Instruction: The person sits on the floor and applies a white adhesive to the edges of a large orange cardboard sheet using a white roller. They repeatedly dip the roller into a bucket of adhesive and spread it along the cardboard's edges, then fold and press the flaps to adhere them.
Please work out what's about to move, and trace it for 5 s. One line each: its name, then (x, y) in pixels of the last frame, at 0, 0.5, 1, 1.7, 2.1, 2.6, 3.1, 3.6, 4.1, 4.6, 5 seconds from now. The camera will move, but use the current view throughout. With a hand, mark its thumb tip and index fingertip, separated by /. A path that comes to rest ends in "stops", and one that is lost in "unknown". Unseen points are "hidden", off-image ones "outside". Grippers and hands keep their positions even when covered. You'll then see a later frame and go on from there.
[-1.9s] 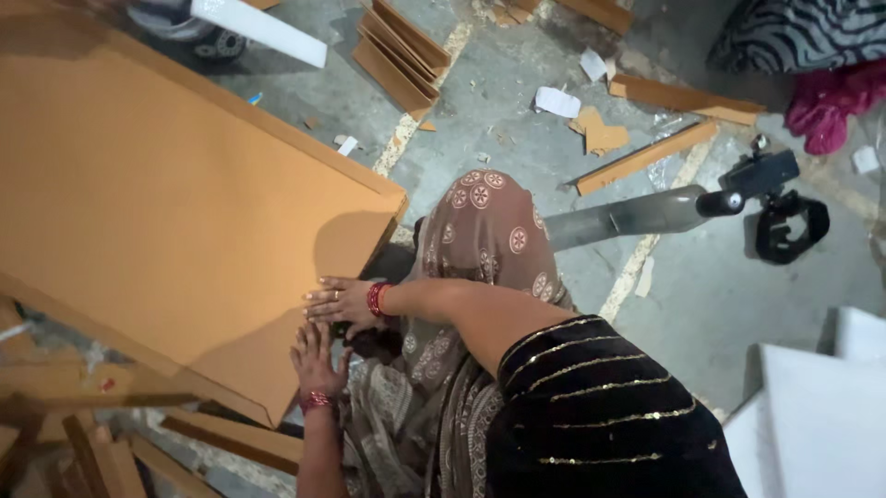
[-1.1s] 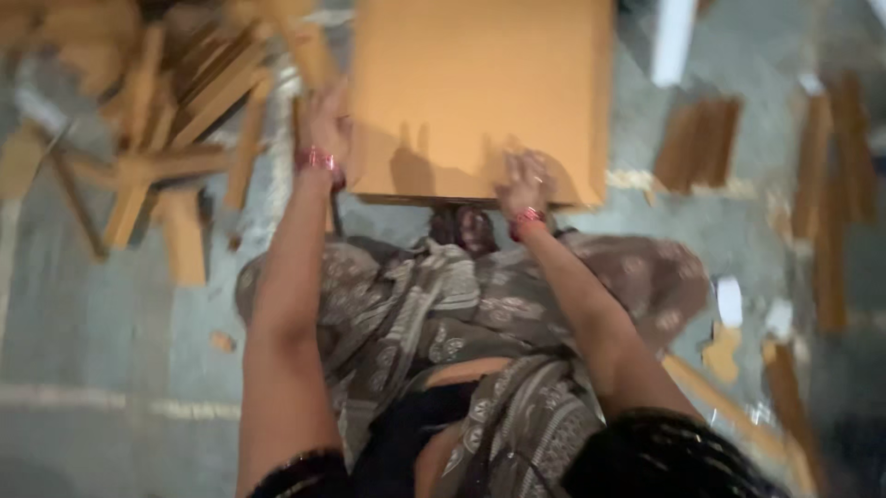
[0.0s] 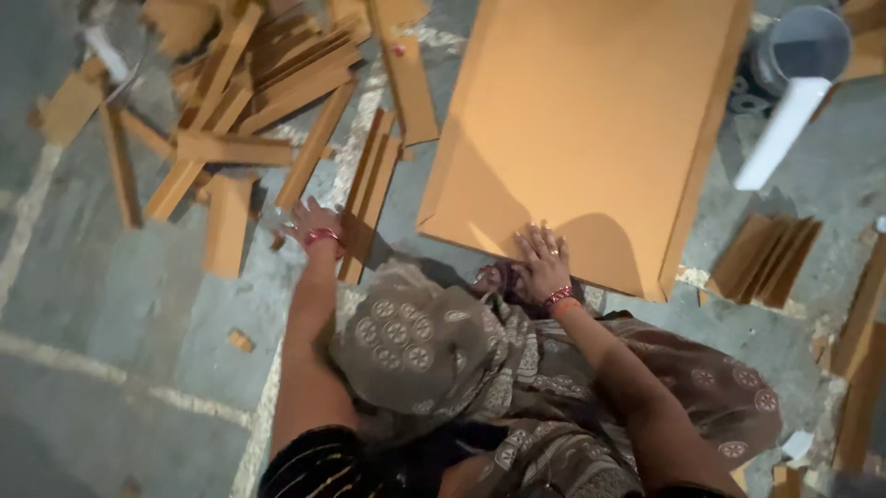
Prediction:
notched folded cardboard strip: (404, 62) (404, 62) (404, 62) (351, 36) (301, 43) (315, 122) (350, 51) (635, 179) (692, 174) (662, 190) (629, 199)
left hand: (327, 211)/(307, 197) (373, 159)/(364, 159) (384, 135)/(368, 126) (340, 110)/(333, 116) (198, 70)/(201, 61) (234, 93)/(230, 80) (249, 77)/(252, 63) (475, 158)/(472, 143) (500, 196)/(496, 201) (465, 184)/(461, 180) (484, 143)/(482, 130)
right hand: (513, 266)/(518, 232) (484, 265)/(488, 227) (489, 259)/(490, 220) (483, 257)/(484, 220) (480, 250)/(485, 215) (493, 242)/(497, 217) (498, 189)/(492, 195) (627, 147)/(617, 132) (643, 148)/(630, 125) (654, 148)/(642, 132) (623, 157)/(611, 142)

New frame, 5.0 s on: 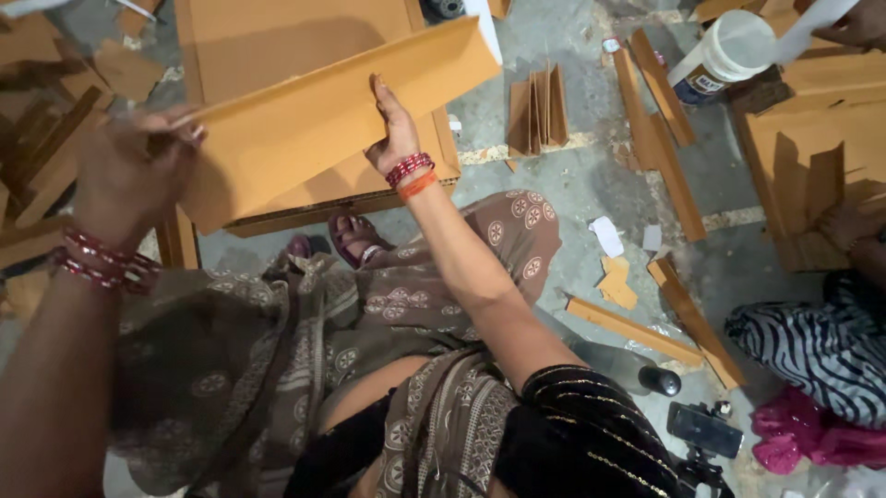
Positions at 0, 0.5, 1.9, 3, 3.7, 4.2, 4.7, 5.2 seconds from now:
notched folded cardboard strip: (339, 122) (328, 88) (298, 92) (338, 89) (380, 100) (400, 112) (421, 129) (408, 108)
white foam glue applicator: (483, 19) (483, 19) (483, 19) (483, 19) (483, 19) (483, 19) outside outside
left hand: (193, 136)/(188, 124) (176, 72)/(183, 58) (188, 99)/(191, 86) (218, 94)/(221, 81) (275, 101)/(276, 90) (302, 103)/(310, 95) (322, 137)/(330, 129) (313, 124)/(316, 101)
right hand: (381, 87)/(368, 78) (380, 88)/(354, 94) (392, 108)/(386, 114) (458, 151)/(458, 165) (473, 161)/(468, 163) (489, 112)/(492, 101) (483, 44)/(499, 19) (473, 45)/(498, 27)

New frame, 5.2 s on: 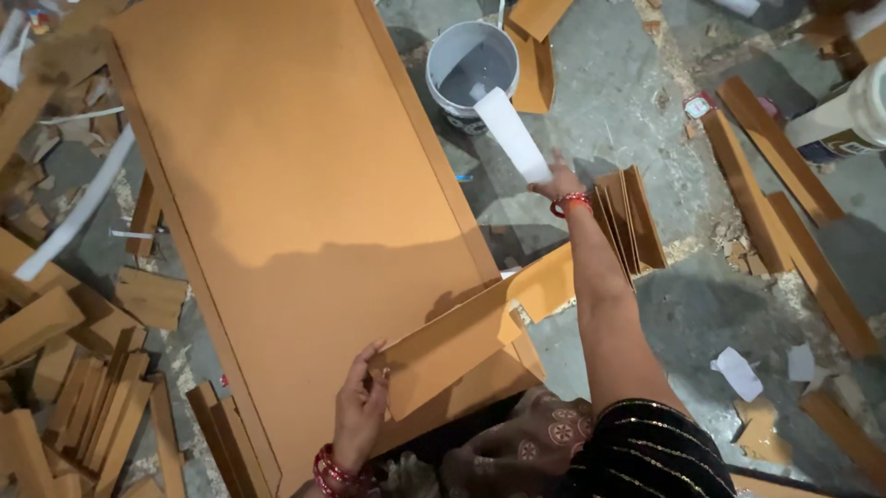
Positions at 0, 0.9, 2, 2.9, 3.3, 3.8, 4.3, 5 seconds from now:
notched folded cardboard strip: (478, 325) (490, 325) (487, 322) (499, 334) (502, 332) (504, 300) (511, 287) (515, 321)
white foam glue applicator: (514, 136) (540, 116) (479, 59) (572, 89) (570, 102) (582, 90) (664, 143) (638, 215)
left hand: (383, 373)/(382, 343) (406, 370)/(380, 327) (417, 370)/(398, 324) (422, 405)/(398, 342) (421, 391)/(401, 334) (419, 363)/(400, 316) (431, 374)/(401, 322) (430, 387)/(414, 339)
right hand: (524, 189)/(547, 162) (584, 147)/(594, 134) (486, 63)/(504, 42) (638, 104)/(623, 114) (611, 136)/(594, 141) (606, 103)/(588, 107) (699, 136)/(672, 141) (630, 195)/(653, 185)

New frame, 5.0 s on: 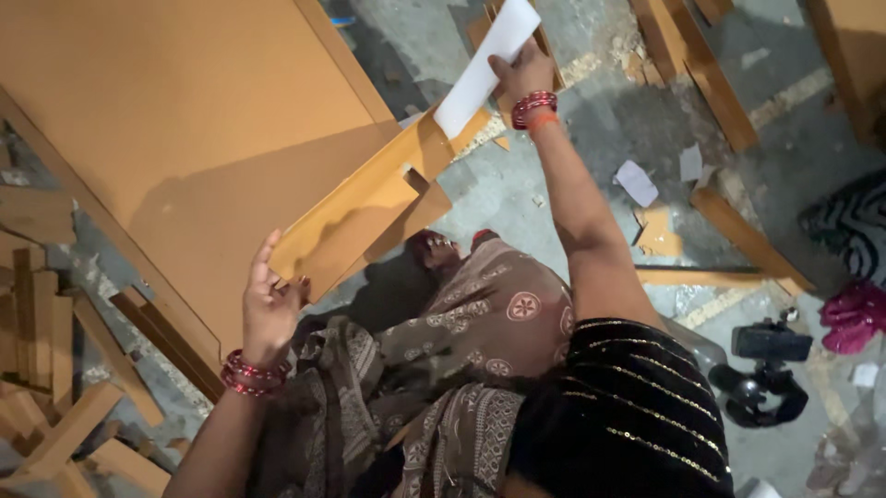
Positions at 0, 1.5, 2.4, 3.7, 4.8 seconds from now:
notched folded cardboard strip: (381, 198) (393, 187) (391, 184) (390, 188) (414, 185)
white foam glue applicator: (486, 68) (517, 59) (542, 66) (502, 88) (543, 59)
left hand: (303, 276)/(276, 232) (301, 258)/(284, 221) (301, 256)/(283, 218) (306, 251)/(282, 211) (323, 252)/(310, 218)
right hand: (492, 59)/(514, 44) (498, 89)/(517, 74) (514, 96)/(520, 90) (479, 110)/(480, 103) (506, 87)/(516, 83)

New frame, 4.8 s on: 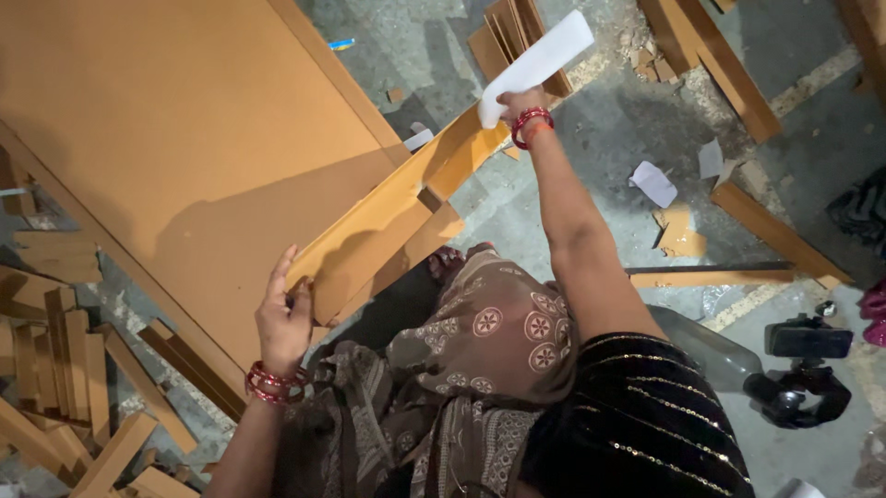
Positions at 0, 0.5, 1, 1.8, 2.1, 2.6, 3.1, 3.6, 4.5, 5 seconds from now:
notched folded cardboard strip: (399, 210) (385, 223) (379, 234) (391, 213) (386, 217) (387, 226) (375, 227) (364, 262) (366, 312) (365, 269)
white foam glue applicator: (536, 66) (507, 86) (454, 129) (531, 101) (510, 94) (470, 124) outside outside outside outside
left hand: (306, 283)/(292, 249) (303, 287)/(289, 256) (300, 292)/(284, 259) (301, 288)/(281, 253) (301, 284)/(281, 250) (304, 288)/(284, 256) (268, 279)/(253, 248) (249, 322)/(235, 289) (272, 384)/(269, 349) (278, 350)/(273, 316)
right hand: (498, 96)/(508, 91) (473, 119)/(474, 117) (434, 165)/(434, 155) (493, 117)/(500, 110) (473, 125)/(483, 113) (436, 161)/(443, 155) outside/(484, 23) outside outside outside

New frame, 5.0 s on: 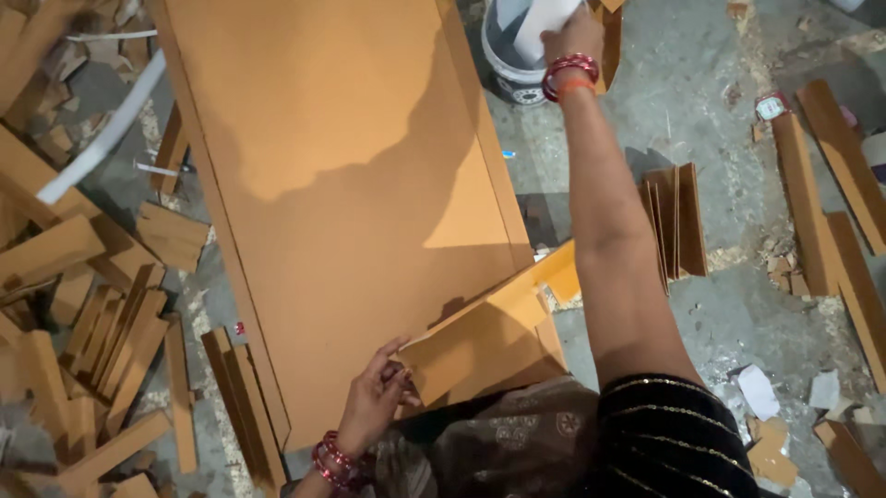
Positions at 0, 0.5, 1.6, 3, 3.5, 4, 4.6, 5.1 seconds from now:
notched folded cardboard strip: (501, 321) (504, 313) (510, 302) (514, 299) (515, 297) (509, 295) (510, 297) (503, 287)
white foam glue applicator: (545, 24) (622, 91) (629, 177) (654, 159) (652, 161) (651, 176) (615, 196) (590, 195)
left hand: (405, 374)/(406, 340) (405, 365)/(404, 334) (409, 363)/(408, 332) (414, 364)/(417, 338) (415, 361)/(419, 337) (421, 343)/(424, 320) (425, 342)/(432, 320) (418, 328)/(416, 309)
right hand: (548, 38)/(569, 26) (624, 96)/(612, 97) (610, 202)/(632, 174) (631, 178)/(669, 173) (616, 186)/(647, 173) (609, 197)/(623, 188) (577, 219)/(581, 214) (582, 206)/(582, 202)

